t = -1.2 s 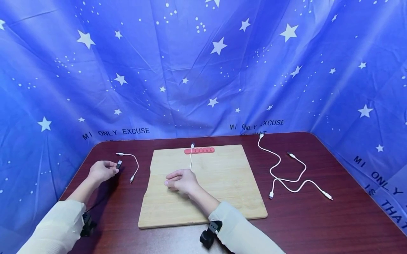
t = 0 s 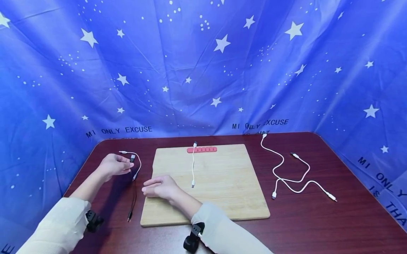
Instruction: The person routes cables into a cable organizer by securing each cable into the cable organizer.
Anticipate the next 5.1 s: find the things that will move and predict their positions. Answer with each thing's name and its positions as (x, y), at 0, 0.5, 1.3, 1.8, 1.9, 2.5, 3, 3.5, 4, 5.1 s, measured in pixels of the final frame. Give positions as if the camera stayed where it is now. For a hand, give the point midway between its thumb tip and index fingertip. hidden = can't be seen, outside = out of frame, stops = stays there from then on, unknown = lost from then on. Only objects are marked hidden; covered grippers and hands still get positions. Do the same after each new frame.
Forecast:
short black USB cable: (135, 189) (135, 186) (142, 179) (151, 176) (152, 175) (165, 171) (172, 169) (183, 164) (194, 161) (198, 161)
left hand: (132, 166) (133, 165) (142, 159) (149, 157) (151, 155) (166, 150) (173, 148) (186, 142) (196, 139) (201, 141)
right hand: (144, 189) (135, 192) (140, 190) (147, 191) (150, 191) (166, 187) (173, 184) (184, 179) (197, 175) (200, 174)

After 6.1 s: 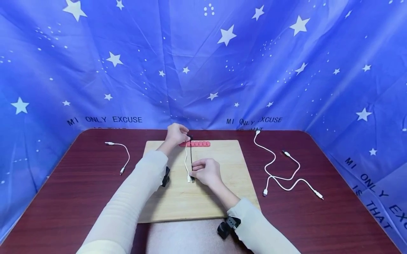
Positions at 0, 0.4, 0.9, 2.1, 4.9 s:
short white USB cable: (128, 151) (128, 151) (128, 151) (129, 152) (121, 167)
left hand: (191, 135) (179, 134) (158, 135) (107, 143) (117, 141)
right hand: (193, 170) (192, 168) (184, 167) (174, 168) (124, 170)

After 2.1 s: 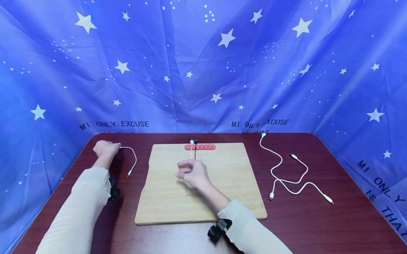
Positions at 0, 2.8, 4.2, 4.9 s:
short white USB cable: (135, 154) (126, 168) (145, 162) (162, 158)
left hand: (116, 146) (124, 144) (145, 140) (162, 137)
right hand: (178, 171) (131, 172) (147, 178) (163, 175)

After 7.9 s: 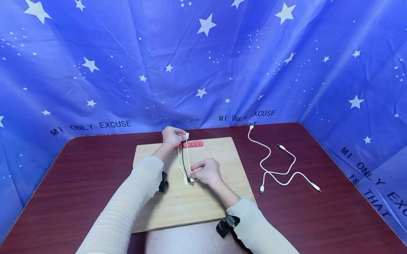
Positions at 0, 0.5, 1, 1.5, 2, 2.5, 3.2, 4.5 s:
left hand: (189, 135) (190, 136) (188, 136) (187, 135) (191, 137) (198, 141) (213, 147) (257, 165)
right hand: (192, 173) (190, 173) (189, 174) (199, 167) (216, 160) (238, 155) (270, 147) (290, 152)

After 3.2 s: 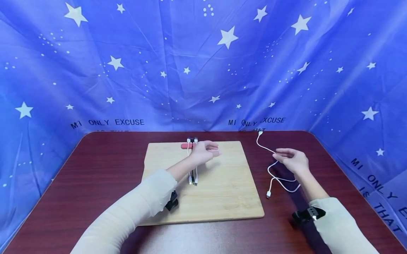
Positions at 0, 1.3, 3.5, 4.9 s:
medium-length white USB cable: (293, 181) (292, 181) (292, 176) (270, 170)
left hand: (223, 149) (265, 169) (286, 201) (268, 195)
right hand: (279, 153) (299, 159) (303, 147) (283, 139)

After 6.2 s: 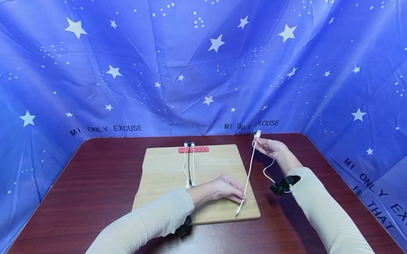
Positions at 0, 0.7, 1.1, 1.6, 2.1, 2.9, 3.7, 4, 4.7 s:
medium-length white USB cable: (249, 172) (244, 173) (240, 173) (235, 174) (230, 174) (225, 176) (216, 177) (215, 177) (209, 175)
left hand: (249, 197) (244, 196) (240, 197) (238, 200) (234, 200) (228, 202) (220, 202) (218, 202) (213, 199)
right hand: (260, 139) (255, 140) (251, 139) (243, 140) (236, 139) (229, 141) (219, 141) (217, 142) (210, 141)

